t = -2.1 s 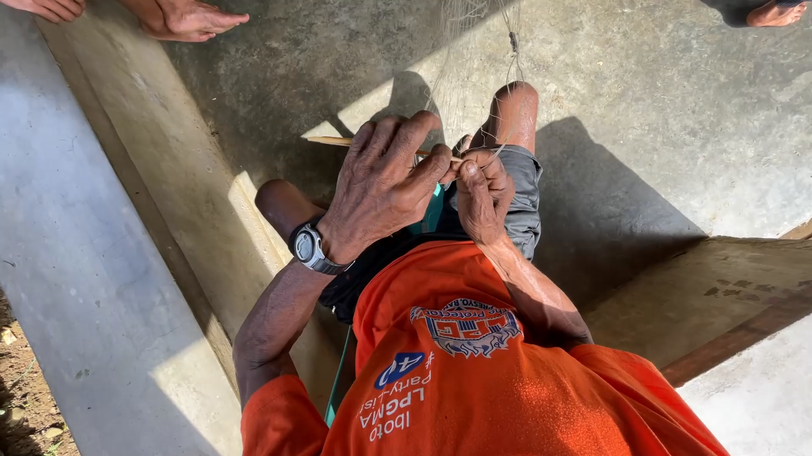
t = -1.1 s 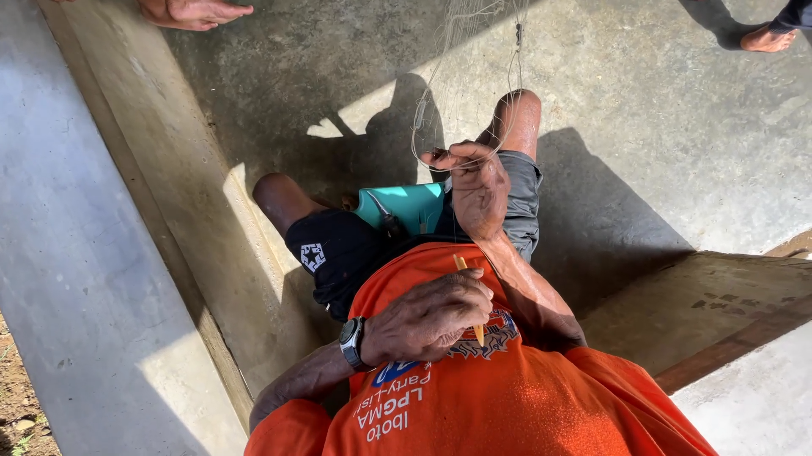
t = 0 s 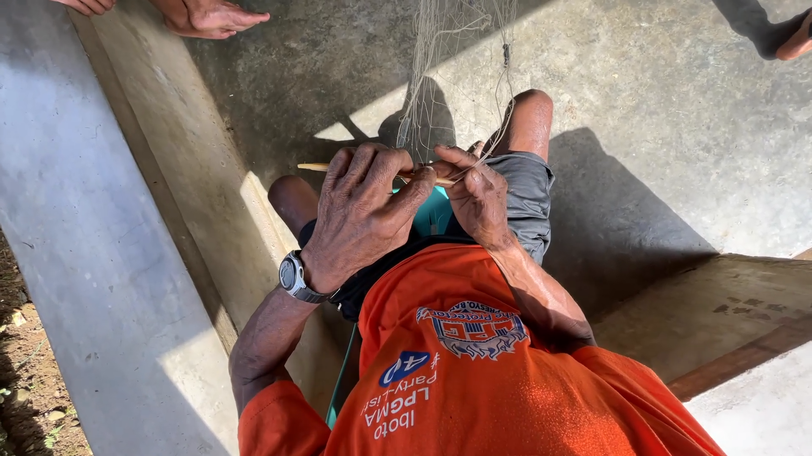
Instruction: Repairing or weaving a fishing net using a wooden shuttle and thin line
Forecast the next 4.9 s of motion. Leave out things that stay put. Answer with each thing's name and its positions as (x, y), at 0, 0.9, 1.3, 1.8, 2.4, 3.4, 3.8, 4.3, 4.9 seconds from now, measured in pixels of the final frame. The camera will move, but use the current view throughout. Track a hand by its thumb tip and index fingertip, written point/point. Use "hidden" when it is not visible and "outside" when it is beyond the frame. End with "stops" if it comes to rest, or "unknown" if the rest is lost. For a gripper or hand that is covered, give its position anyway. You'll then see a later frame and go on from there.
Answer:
wooden netting shuttle: (377, 174) (650, 235) (512, 189) (351, 135) (557, 304) (553, 297) (559, 289) (413, 239) (377, 188)
fishing net with weighted cord: (457, 82) (447, 87) (468, 145) (453, 68) (449, 72) (473, 69) (463, 79) (474, 76) (465, 86)
left hand: (412, 174)/(423, 178) (704, 259)/(725, 278) (602, 4)/(612, 10) (396, 146)/(389, 153) (583, 325)/(594, 326) (594, 305)/(601, 301) (602, 298)/(609, 297) (451, 231)/(467, 233) (407, 183)/(418, 182)
right hand: (474, 172)/(443, 148) (475, 178)/(440, 185) (454, 187)/(442, 182) (434, 192)/(427, 187) (435, 185)/(427, 181) (467, 177)/(468, 167) (459, 192)/(457, 174) (468, 172)/(461, 177) (457, 188)/(451, 190)

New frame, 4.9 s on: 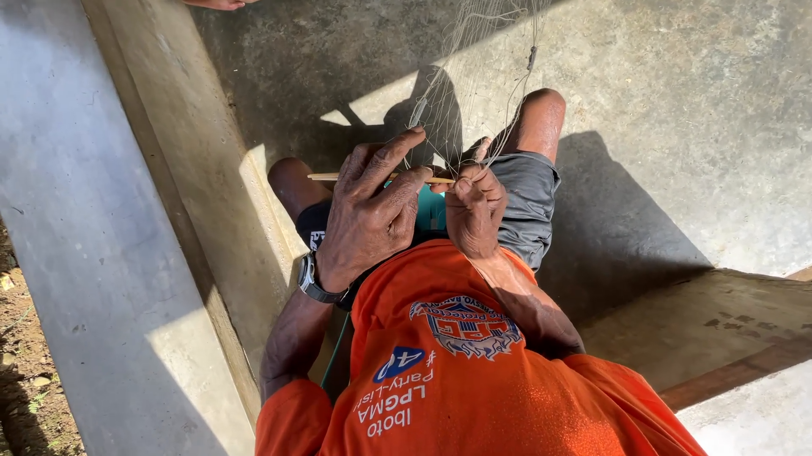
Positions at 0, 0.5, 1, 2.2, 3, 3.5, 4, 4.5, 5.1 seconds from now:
wooden netting shuttle: (383, 179) (483, 255) (463, 285) (407, 154) (450, 284) (471, 318) (415, 155) (437, 171) (432, 274)
fishing net with weighted cord: (480, 79) (473, 80) (468, 87) (492, 79) (494, 76) (519, 87) (498, 84) (465, 80) (482, 82)
left hand: (415, 176)/(426, 176) (501, 309)/(523, 306) (481, 304)/(487, 302) (458, 156)/(460, 164) (464, 299)/(477, 300) (479, 318)/(497, 320) (451, 160)/(468, 163) (475, 179)/(481, 179) (449, 279)/(460, 276)
right hand: (463, 184)/(456, 186) (452, 178)/(449, 170) (470, 172)/(459, 174) (481, 181)/(476, 184) (478, 165)/(469, 172) (468, 188)/(488, 169) (496, 179)/(488, 180) (456, 179)/(448, 184) (494, 158)/(463, 151)

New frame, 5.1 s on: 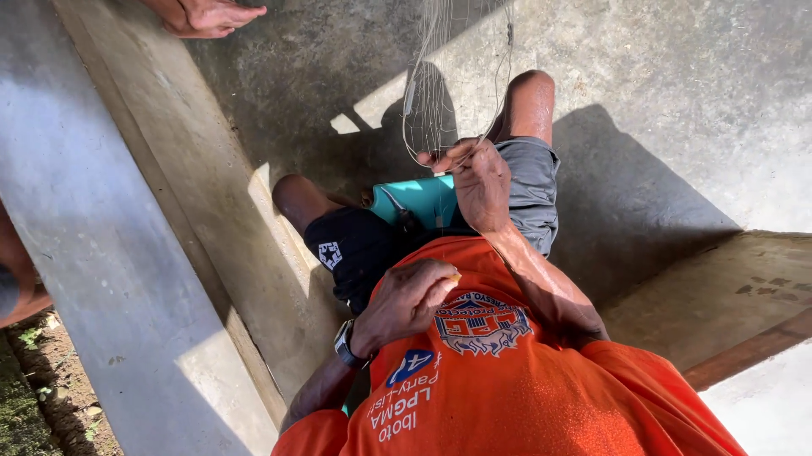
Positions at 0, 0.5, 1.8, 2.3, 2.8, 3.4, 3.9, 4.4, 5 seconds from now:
wooden netting shuttle: (431, 277) (346, 203) (390, 199) (534, 225) (363, 154) (404, 184) (474, 284) (453, 287) (491, 231)
fishing net with weighted cord: (458, 79) (442, 75) (429, 70) (428, 78) (446, 77) (424, 82) (428, 86) (475, 63) (453, 77)
left hand: (448, 281)/(460, 276) (383, 197)/(398, 187) (436, 222)/(449, 207) (581, 244)/(600, 241) (386, 153)/(407, 133) (441, 192)/(453, 181) (518, 317)/(518, 306) (488, 310)/(503, 303) (492, 280)/(490, 276)
right hand: (480, 153)/(449, 150) (461, 156)/(443, 146) (471, 164)/(428, 168) (432, 192)/(436, 178) (435, 197)/(436, 186) (410, 206)/(408, 179) (417, 203)/(424, 190) (450, 190)/(460, 181) (491, 162)/(491, 153)

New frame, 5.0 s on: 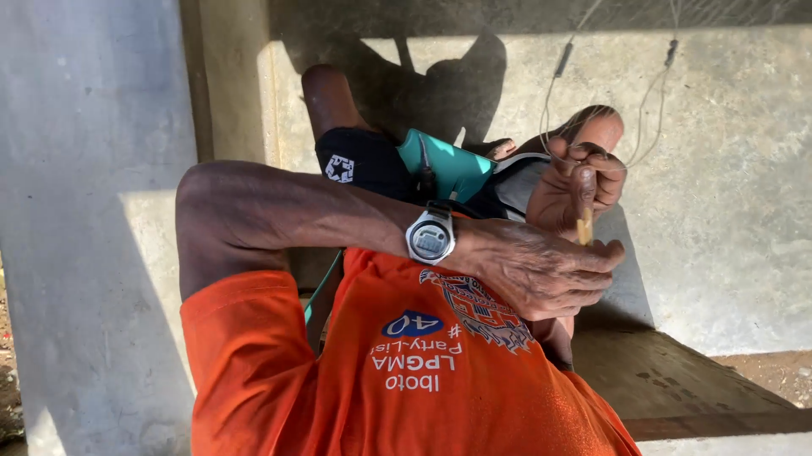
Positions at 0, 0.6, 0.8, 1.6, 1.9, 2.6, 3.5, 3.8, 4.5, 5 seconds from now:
wooden netting shuttle: (585, 237) (597, 218) (547, 229) (551, 266) (515, 233) (462, 152) (501, 110) (506, 118) (522, 128) (530, 256)
fishing net with weighted cord: (612, 70) (641, 57) (616, 70) (612, 100) (607, 104) (614, 87) (608, 69) (590, 73) (577, 78) (608, 79)
left hand: (560, 282)/(553, 276) (511, 273)/(513, 262) (542, 297)/(548, 285) (570, 318)/(580, 306) (515, 237)/(540, 218) (457, 148)/(456, 125) (516, 103)/(531, 109) (527, 122)/(540, 129) (540, 146)/(556, 136) (534, 272)/(573, 287)
right hand: (587, 172)/(592, 164) (598, 165)/(618, 153) (572, 183)/(595, 175) (550, 202)/(554, 187) (567, 170)/(562, 172) (581, 136)/(567, 137) (567, 149)/(555, 145) (554, 160)/(542, 158) (529, 161)/(525, 158) (564, 149)/(552, 154)

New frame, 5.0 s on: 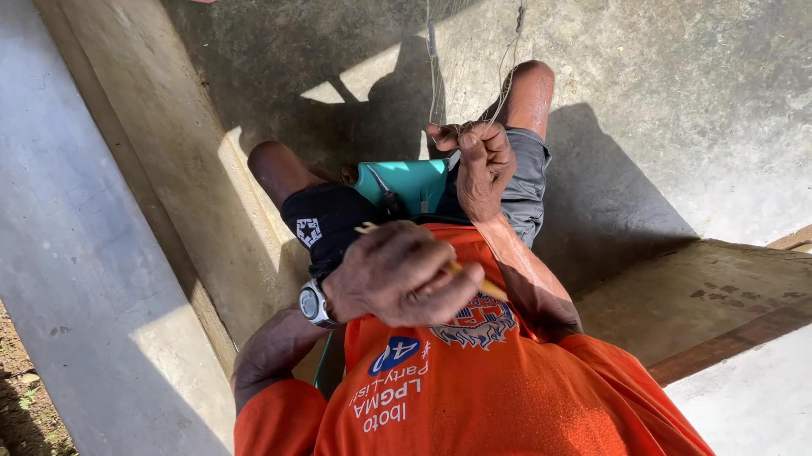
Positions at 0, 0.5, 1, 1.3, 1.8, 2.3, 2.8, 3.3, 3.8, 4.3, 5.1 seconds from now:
wooden netting shuttle: (434, 262) (405, 257) (419, 252) (430, 258) (466, 288) (420, 186) (351, 109) (361, 79) (379, 89) (337, 208) (381, 280)
fishing net with weighted cord: (473, 57) (487, 55) (484, 30) outside outside (501, 54) (449, 29) (430, 33) (392, 84) (412, 56) (462, 26)
left hand: (446, 274)/(482, 275) (421, 244)/(438, 225) (437, 244)/(450, 225) (451, 259)/(451, 249) (492, 315)/(512, 267) (450, 201)/(472, 153) (367, 103)/(388, 106) (385, 79)/(399, 76) (404, 88)/(416, 85) (337, 191)/(345, 163) (409, 278)/(425, 251)
right hand: (467, 135)/(462, 143) (483, 150)/(476, 154) (484, 156)/(476, 148) (483, 163)/(483, 155) (484, 146)/(490, 140) (505, 139)/(494, 149) (450, 108)/(436, 121) (428, 109)/(417, 116) (419, 167)/(418, 168) (411, 143)/(404, 152) (448, 176)/(451, 168)

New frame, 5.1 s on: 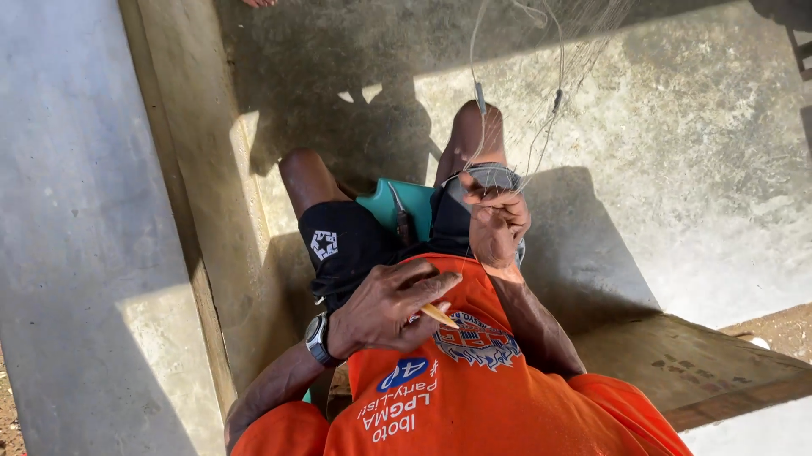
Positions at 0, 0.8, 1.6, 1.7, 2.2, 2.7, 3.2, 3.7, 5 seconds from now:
wooden netting shuttle: (416, 301) (269, 269) (428, 158) (431, 163) (502, 223) (381, 267) (448, 315) (431, 159) (394, 265)
fishing net with weighted cord: (527, 86) (515, 89) (513, 87) (509, 87) (510, 70) (514, 80) (519, 96) (524, 88) (527, 97)
left hand: (444, 304)/(462, 282) (255, 289)/(228, 302) (459, 164)/(470, 162) (457, 168)/(473, 167) (504, 251)/(524, 253) (401, 259)/(420, 249) (454, 327)/(479, 298) (452, 161)/(466, 168) (411, 254)/(431, 242)
right hand: (481, 214)/(485, 206) (496, 166)/(483, 170) (491, 187)/(482, 190) (488, 188)/(478, 192) (478, 169)/(465, 169) (489, 184)/(477, 190) (453, 204)/(478, 184) (518, 184)/(505, 190) (512, 181)/(497, 184)

